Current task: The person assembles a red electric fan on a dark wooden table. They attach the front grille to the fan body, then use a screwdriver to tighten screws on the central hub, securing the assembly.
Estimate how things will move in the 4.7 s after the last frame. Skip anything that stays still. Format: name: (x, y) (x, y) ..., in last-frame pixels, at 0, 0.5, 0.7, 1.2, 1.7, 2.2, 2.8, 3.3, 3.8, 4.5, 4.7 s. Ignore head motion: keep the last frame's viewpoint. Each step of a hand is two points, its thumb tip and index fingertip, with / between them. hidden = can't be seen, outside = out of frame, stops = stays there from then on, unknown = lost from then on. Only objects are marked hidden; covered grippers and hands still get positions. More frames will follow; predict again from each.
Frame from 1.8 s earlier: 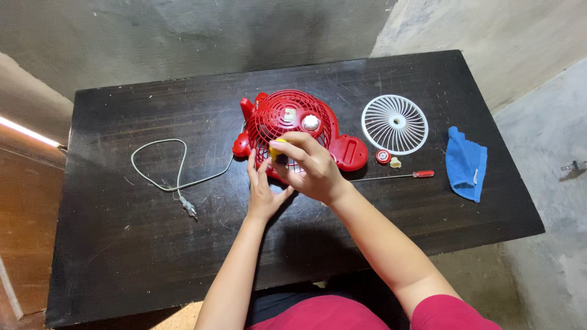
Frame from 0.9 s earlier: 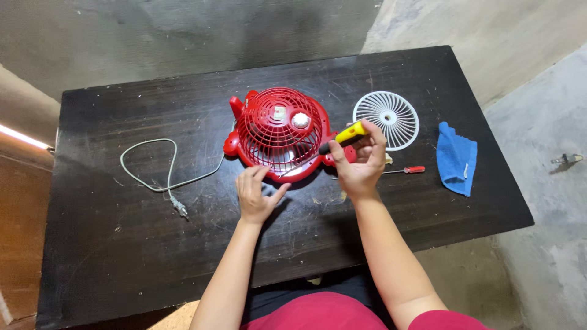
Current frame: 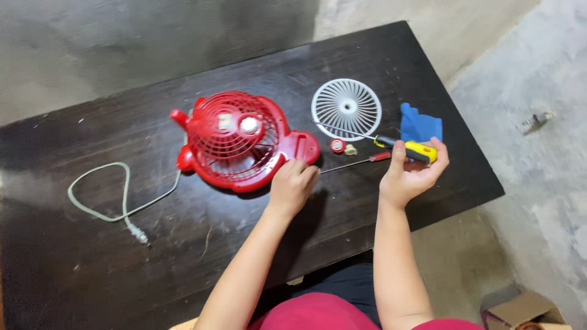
red electric fan: (236, 140) (236, 140) (236, 140) (236, 140) (255, 127) (257, 124) (248, 134) (239, 140) (238, 143) (236, 149) (234, 150)
yellow and black screwdriver: (390, 144) (386, 148) (383, 147) (379, 149) (321, 148) (342, 158) (329, 167) (313, 173) (305, 177) (284, 181) (283, 187)
left hand: (315, 174)/(312, 174) (311, 163)/(308, 167) (308, 166)/(306, 170) (277, 184)/(253, 169) (272, 174)/(221, 142) (269, 180)/(233, 158) (277, 184)/(238, 173) stops
right hand: (397, 141)/(436, 139) (394, 147)/(421, 147) (393, 147)/(420, 146) (390, 147)/(432, 139) (320, 154)/(346, 130) (339, 162)/(370, 142) (326, 173)/(354, 155) (307, 179)/(328, 164) (297, 184)/(311, 172) (274, 191)/(290, 177) (265, 194)/(286, 182)

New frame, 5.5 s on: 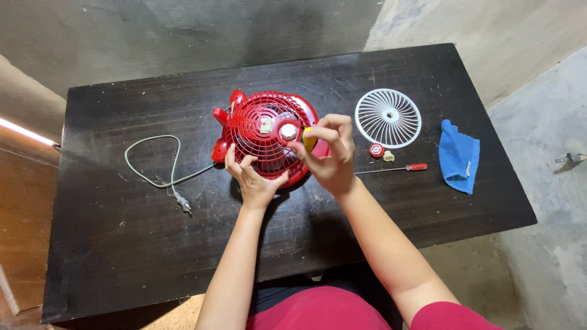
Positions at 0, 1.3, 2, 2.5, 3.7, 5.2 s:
yellow and black screwdriver: (307, 141) (306, 142) (304, 137) (312, 142) (316, 144) (304, 127)
left hand: (287, 171)/(252, 156) (287, 170)/(251, 155) (287, 170)/(252, 154) (286, 169)/(251, 154) (286, 169)/(251, 153) (289, 164)/(248, 141)
right hand: (290, 143)/(306, 129) (296, 147)/(309, 130) (295, 144)/(304, 128) (303, 147)/(313, 131) (308, 152)/(324, 137) (291, 136)/(307, 114)

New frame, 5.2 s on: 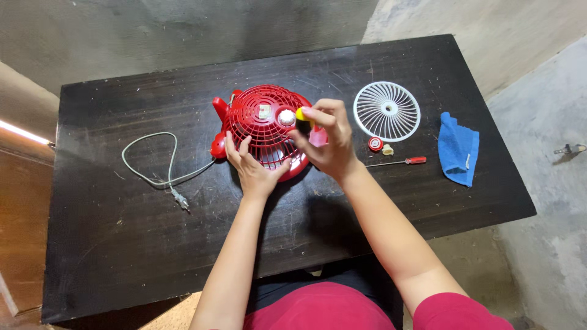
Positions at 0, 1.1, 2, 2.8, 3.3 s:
yellow and black screwdriver: (303, 122) (302, 101) (311, 106) (301, 105) (302, 100)
left hand: (288, 161)/(246, 138) (288, 158)/(248, 120) stops
right hand: (290, 131)/(306, 108) (290, 109)/(302, 78) (296, 110)/(319, 82) (289, 109)/(302, 83) (299, 109)/(306, 78)

